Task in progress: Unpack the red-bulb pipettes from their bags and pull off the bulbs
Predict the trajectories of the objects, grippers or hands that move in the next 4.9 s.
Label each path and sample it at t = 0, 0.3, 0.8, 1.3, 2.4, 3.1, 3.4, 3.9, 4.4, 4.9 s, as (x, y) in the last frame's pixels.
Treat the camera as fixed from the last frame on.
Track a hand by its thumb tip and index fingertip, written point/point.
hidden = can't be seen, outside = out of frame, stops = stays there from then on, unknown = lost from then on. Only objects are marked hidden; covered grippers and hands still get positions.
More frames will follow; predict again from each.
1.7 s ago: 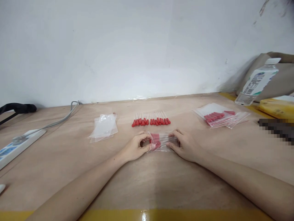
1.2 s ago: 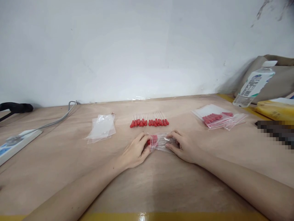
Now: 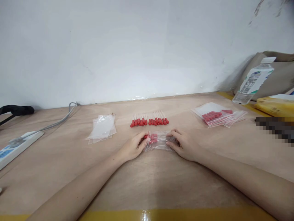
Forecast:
bunch of red-bulb pipettes: (150, 138) (150, 141) (149, 143) (141, 137) (146, 120) (146, 119) (146, 119) (146, 119) (146, 119) hidden
bunch of red-bulb pipettes: (156, 137) (157, 137) (156, 137) (155, 137) (155, 137) (155, 137) (155, 137) (154, 140) (140, 138) (127, 108)
left hand: (149, 141)/(154, 138) (150, 144)/(153, 143) (148, 145)/(150, 144) (140, 139)/(140, 137) (151, 119)/(149, 119) (142, 126)/(142, 127) (150, 142)/(154, 136) (149, 142)/(148, 142) (136, 139)/(136, 138) (127, 112)/(125, 110)

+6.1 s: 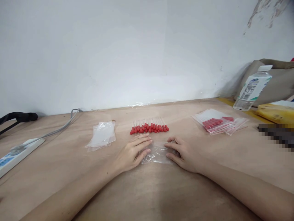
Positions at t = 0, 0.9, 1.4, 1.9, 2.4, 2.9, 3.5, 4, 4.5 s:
clear zip bag: (156, 153) (159, 155) (158, 156) (130, 143) (105, 131) (103, 133) stops
clear zip bag: (210, 120) (210, 120) (208, 119) (207, 119) (151, 156) (147, 160) (146, 157) (144, 158) (144, 159)
left hand: (148, 151)/(155, 141) (145, 159)/(151, 149) (145, 151)/(141, 149) unknown
right hand: (169, 154)/(164, 146) (180, 141)/(176, 135) (206, 125)/(208, 125) (211, 124)/(207, 119) (169, 158)/(156, 155) (167, 144)/(167, 146) (165, 155)/(162, 154) (166, 157)/(163, 161) (165, 157)/(164, 159)

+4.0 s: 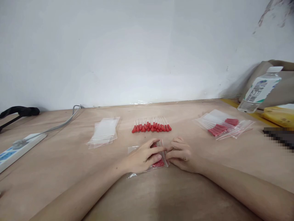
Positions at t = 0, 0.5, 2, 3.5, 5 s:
clear zip bag: (148, 157) (148, 159) (150, 157) (156, 148) (155, 149)
bunch of red-bulb pipettes: (154, 157) (154, 159) (154, 160) (161, 147) (169, 144)
pair of red-bulb pipettes: (156, 165) (155, 165) (153, 164) (160, 152) (164, 150)
left hand: (161, 157)/(169, 149) (160, 152)/(165, 154) unknown
right hand: (169, 157)/(166, 161) (168, 157)/(166, 159) (166, 154)/(166, 158) (166, 155)/(167, 148) (167, 152)/(163, 144)

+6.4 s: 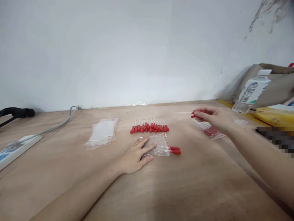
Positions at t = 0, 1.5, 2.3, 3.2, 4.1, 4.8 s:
clear zip bag: (156, 145) (155, 145) (150, 152) (149, 151) hidden (147, 154)
bunch of red-bulb pipettes: (192, 115) (165, 125) (165, 125) hidden hidden hidden
pair of red-bulb pipettes: (172, 150) (172, 150) (193, 124) (168, 124) (172, 127) (172, 127)
left hand: (153, 157)/(156, 144) (151, 153)/(156, 144) (152, 155)/(158, 150) (155, 161)/(162, 148) unknown
right hand: (193, 113)/(192, 112) (175, 151)/(173, 142) (196, 123)/(194, 122) (167, 120)/(166, 119) (173, 125)/(171, 127) (170, 143)/(166, 140)

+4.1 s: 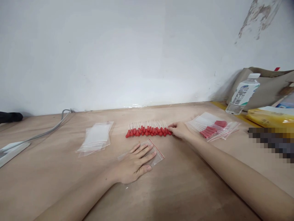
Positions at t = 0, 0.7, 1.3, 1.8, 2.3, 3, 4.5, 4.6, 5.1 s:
clear zip bag: hidden (144, 160) (131, 162) (99, 135) (96, 137) stops
clear zip bag: (207, 126) (207, 126) (204, 122) (201, 118) (145, 163) (146, 161) (144, 163) stops
bunch of red-bulb pipettes: hidden hidden hidden (204, 120) (150, 158) (151, 156) (151, 161) (151, 161) (151, 158)
right hand: (169, 128)/(168, 130) (167, 148)/(163, 145) unknown

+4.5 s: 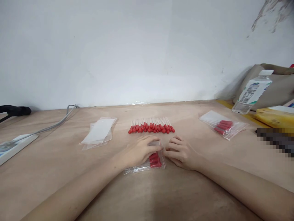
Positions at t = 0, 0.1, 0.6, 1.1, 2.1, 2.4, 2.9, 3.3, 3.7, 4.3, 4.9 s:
clear zip bag: (146, 158) (146, 158) (147, 159) (151, 158) (156, 149) (156, 149) (158, 146) (157, 148) stops
bunch of red-bulb pipettes: (153, 157) (153, 157) (153, 154) (153, 151) (159, 146) (160, 145) (167, 143) (172, 137) (177, 133) (179, 125) (176, 127)
red-bulb pipette: hidden hidden hidden hidden hidden hidden (166, 147) (174, 143) (173, 149) stops
left hand: (156, 151)/(163, 150) (160, 152)/(164, 153) (160, 155)/(157, 158) (154, 144)/(159, 143) (154, 157)/(155, 140) (154, 156)/(156, 141) (154, 157)/(156, 141) (152, 158)/(156, 142) stops
right hand: (167, 154)/(163, 156) (168, 154)/(163, 156) (167, 154)/(168, 159) (169, 151)/(165, 152) (164, 150)/(162, 145) (164, 150)/(163, 144) (167, 149)/(167, 144) (176, 140)/(175, 135) (182, 135)/(181, 129) (180, 126)/(175, 124) (170, 130)/(171, 122)

